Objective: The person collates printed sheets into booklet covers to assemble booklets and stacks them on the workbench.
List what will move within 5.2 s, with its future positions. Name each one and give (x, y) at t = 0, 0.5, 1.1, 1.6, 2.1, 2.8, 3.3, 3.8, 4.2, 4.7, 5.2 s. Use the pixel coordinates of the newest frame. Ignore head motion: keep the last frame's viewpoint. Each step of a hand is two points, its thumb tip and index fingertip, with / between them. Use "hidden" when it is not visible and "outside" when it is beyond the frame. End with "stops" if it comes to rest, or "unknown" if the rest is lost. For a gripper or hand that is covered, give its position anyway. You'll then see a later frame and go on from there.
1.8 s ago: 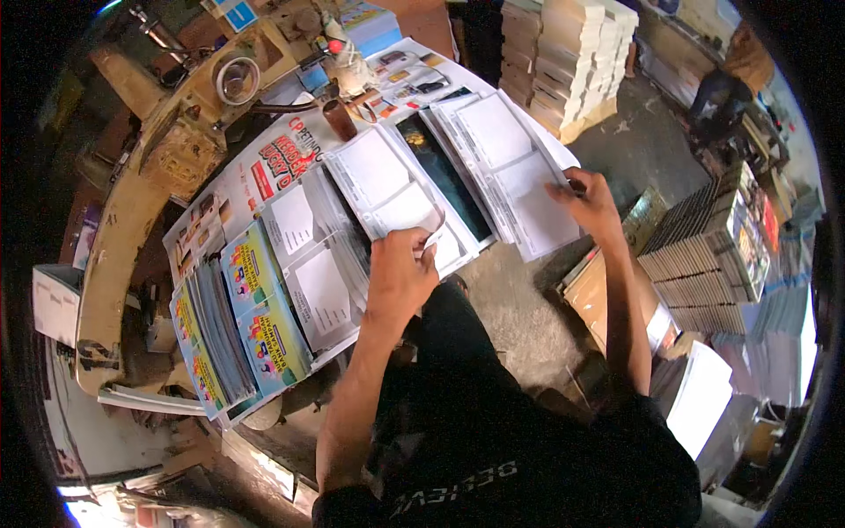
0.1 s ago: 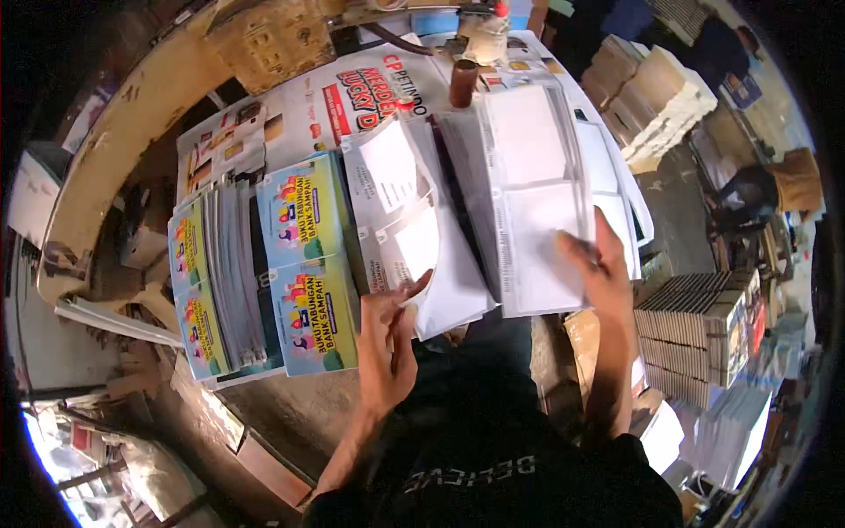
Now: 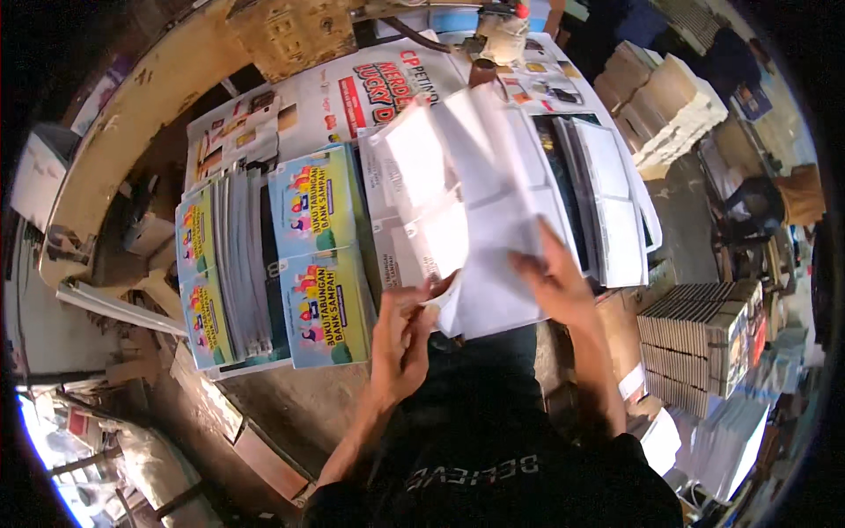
grey printed title sheet: (420, 211) (445, 222) hidden hidden hidden hidden hidden hidden hidden hidden hidden
colorful booklet cover: (318, 256) (318, 256) (323, 254) (198, 261) (208, 268) stops
white printed form sheet: (614, 201) (614, 201) (614, 201) (614, 201) (611, 205) (622, 229) (645, 203) (582, 204) hidden hidden hidden
white printed form sheet: hidden (525, 197) (525, 197) (525, 197) (525, 197) (525, 200) (518, 190) (531, 197) (536, 213) (540, 195) hidden
grey printed title sheet: hidden hidden (420, 218) (420, 218) (420, 218) (420, 218) (420, 218) (420, 218) (423, 218) (424, 214) (455, 224)
left hand: (429, 314)/(423, 297) (348, 360)/(337, 336) (322, 337)/(323, 323) (183, 286)/(174, 271) (327, 223)/(307, 195) (555, 277)/(547, 273) (542, 284)/(534, 280) (546, 299)/(548, 274) (461, 313)/(451, 272) (421, 304)/(422, 298) (356, 352)/(344, 307)
right hand: (517, 263)/(524, 219) (480, 251)/(487, 229) (347, 296)/(355, 263) (373, 341)/(363, 311) (634, 239)/(648, 231) (634, 261)/(644, 240) (661, 248)/(667, 222) (606, 248)/(615, 214) (587, 234)/(589, 233) (559, 239)/(565, 209) (506, 220)/(498, 225)

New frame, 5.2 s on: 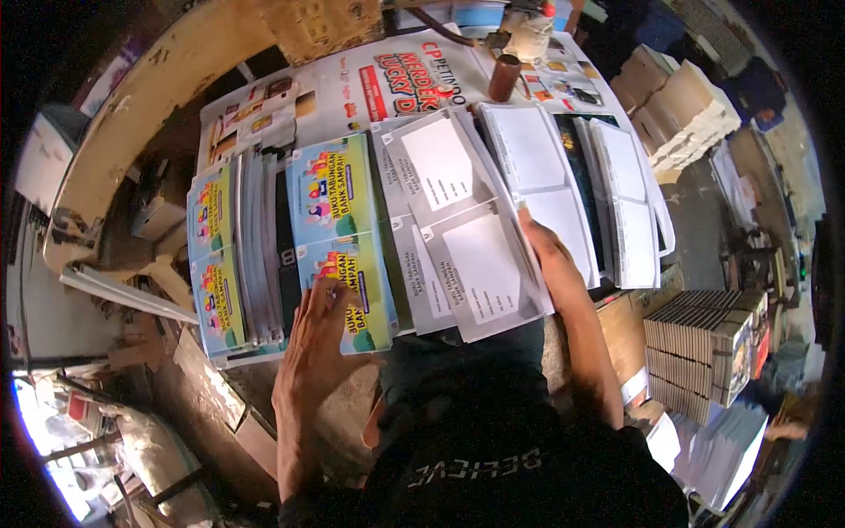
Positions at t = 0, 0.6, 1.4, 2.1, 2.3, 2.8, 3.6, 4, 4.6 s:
grey printed title sheet: (469, 218) (378, 254) hidden hidden hidden hidden hidden hidden hidden
colorful booklet cover: (338, 242) (322, 217) (217, 255) stops
white printed form sheet: (625, 203) (625, 203) (625, 203) (607, 193) (613, 202) (624, 220) (580, 197) hidden hidden
white printed form sheet: (541, 191) (541, 191) (541, 191) (541, 191) (544, 197) (579, 196) (540, 183) (553, 214) (560, 212)
left hand: (367, 344)/(357, 299) (306, 328)/(302, 333) (230, 252)/(210, 246) (557, 270)/(564, 217) (561, 277)/(551, 237) (575, 273)/(548, 279) (549, 286)/(546, 269) (510, 309)/(490, 249) (461, 328)/(448, 302)
right hand: (522, 215)/(511, 220) (370, 267)/(375, 246) (541, 263)/(539, 243) (624, 221)/(631, 221) (630, 228)/(640, 224) (653, 257)/(652, 239) (598, 229)/(599, 209) (611, 212)/(593, 223) (579, 237)/(584, 217)

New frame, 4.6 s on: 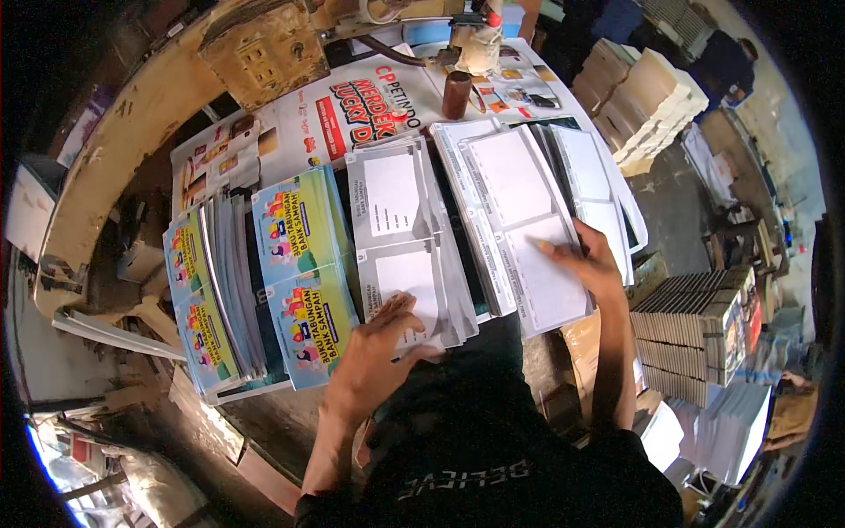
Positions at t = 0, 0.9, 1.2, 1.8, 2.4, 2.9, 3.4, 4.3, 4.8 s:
grey printed title sheet: (403, 243) (406, 234) (454, 238) (440, 231) hidden hidden hidden hidden hidden
colorful booklet cover: (306, 275) (306, 275) (306, 275) (299, 274) (298, 283) (195, 299) stops
white printed form sheet: (593, 201) (593, 201) (593, 201) (593, 201) (593, 201) (593, 201) (603, 213) (619, 232) hidden
white printed form sheet: hidden hidden hidden (481, 208) (481, 208) (481, 208) (481, 208) (547, 213) (533, 225)
left hand: (434, 351)/(418, 328) (382, 316)/(382, 310) (379, 339)/(359, 323) (297, 364)/(292, 374) (270, 327)/(255, 312) (175, 345)/(166, 333) (439, 259)/(443, 225) (534, 284)/(522, 282) (537, 330)/(533, 304)
right hand: (545, 247)/(551, 226) (543, 234)/(559, 204) (496, 256)/(495, 225) (447, 257)/(453, 227) (307, 314)/(312, 272) (487, 240)/(490, 210) (627, 240)/(646, 233) (638, 263)/(642, 246) (566, 258)/(567, 232)

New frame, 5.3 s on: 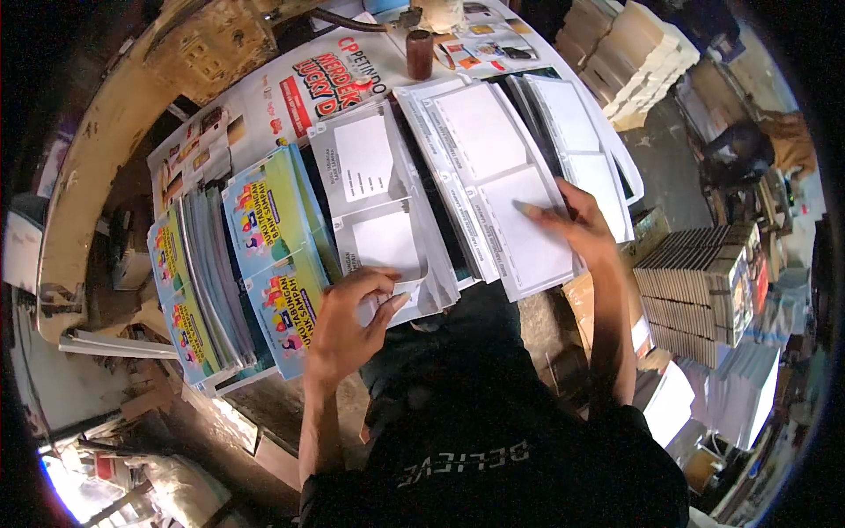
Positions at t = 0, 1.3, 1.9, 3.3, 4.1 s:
grey printed title sheet: (379, 211) (358, 214) hidden hidden hidden
colorful booklet cover: (277, 259) (270, 266) (232, 276) (186, 295) (186, 295)
white printed form sheet: (581, 158) (581, 158) (581, 158) (581, 158) (601, 153)
left hand: (404, 309)/(391, 295) (284, 364)/(275, 348) (205, 328)/(193, 307) (487, 136)/(457, 92) (519, 259)/(510, 265)
right hand: (534, 209)/(548, 191) (378, 244)/(385, 211) (279, 334)/(275, 279) (579, 249)/(576, 241) (633, 177)/(636, 164)

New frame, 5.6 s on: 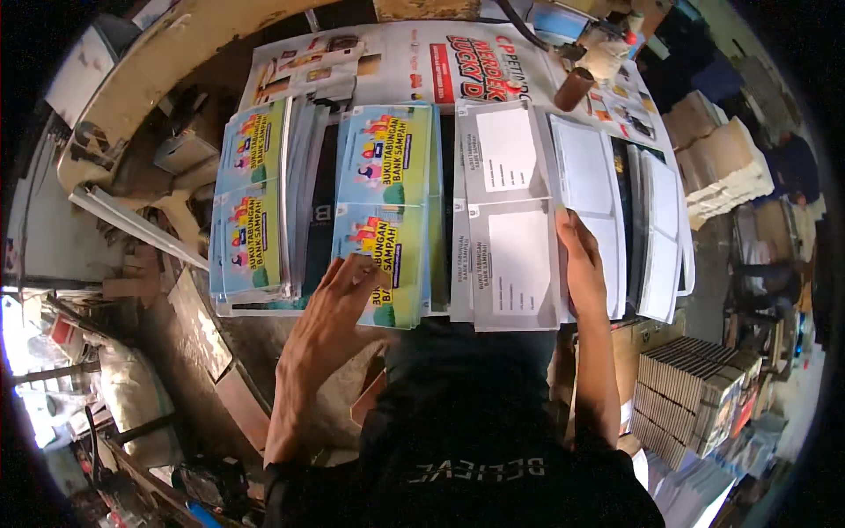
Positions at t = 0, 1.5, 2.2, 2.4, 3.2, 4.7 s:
colorful booklet cover: (380, 209) (247, 191) stops
white printed form sheet: (660, 238) (660, 238) (657, 260) (678, 246) hidden hidden
white printed form sheet: (588, 211) (588, 211) (593, 214) (598, 207) (593, 232) hidden
grey printed title sheet: hidden (505, 206) (505, 206) (505, 206) (494, 206) (448, 198)
left hand: (390, 328)/(386, 278) (220, 212)/(207, 191) (598, 305)/(594, 287) (606, 298)/(594, 290) (505, 325)/(499, 281) (346, 299)/(335, 313)
right hand: (560, 219)/(553, 209) (571, 234)/(584, 220) (669, 291)/(678, 293) (696, 285)/(704, 272) (626, 258)/(630, 251) (466, 227)/(484, 200)

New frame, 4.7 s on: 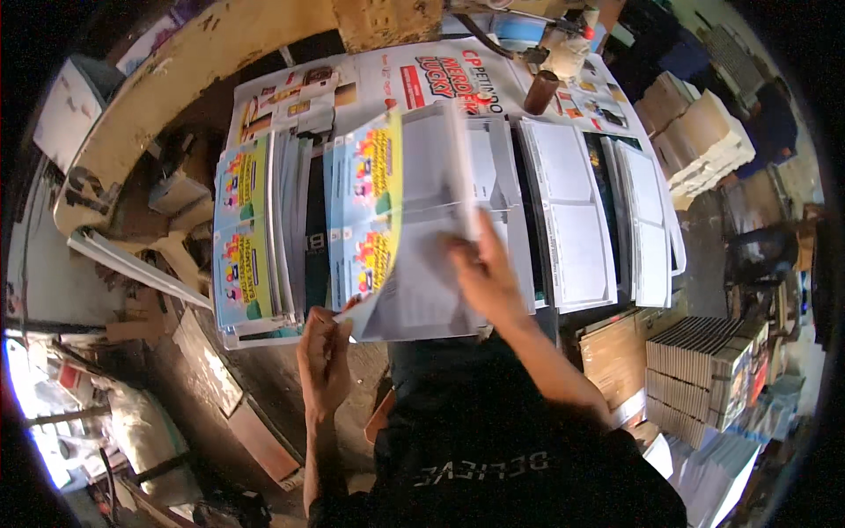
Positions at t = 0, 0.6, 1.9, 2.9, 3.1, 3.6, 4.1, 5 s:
colorful booklet cover: (363, 222) (234, 213) (236, 229) (236, 229) (236, 229) (236, 229) (236, 229) hidden
white printed form sheet: (644, 222) (644, 222) (636, 240) hidden hidden hidden hidden hidden
white printed form sheet: (568, 207) (568, 207) (577, 215) (576, 225) (585, 216) hidden hidden hidden
grey printed title sheet: hidden (473, 215) (473, 215) (473, 216) (468, 207) (493, 219) (478, 210) hidden
colorful booklet cover: hidden (367, 230) (367, 230) (367, 230) (367, 230) (367, 230) (361, 224) (214, 222)
left hand: (344, 322)/(335, 336) (221, 253)/(216, 237) (589, 308)/(586, 268) (491, 317)/(485, 286) (468, 295)/(460, 291) (404, 334)/(396, 285) (344, 319)/(345, 318) (202, 255)/(190, 243)
right hand: (449, 240)/(463, 213) (387, 284)/(391, 238) (648, 268)/(654, 256) (605, 247)/(607, 239) (600, 253)/(606, 232) (543, 235)/(542, 222) (498, 239)/(504, 213) (465, 271)/(465, 233)

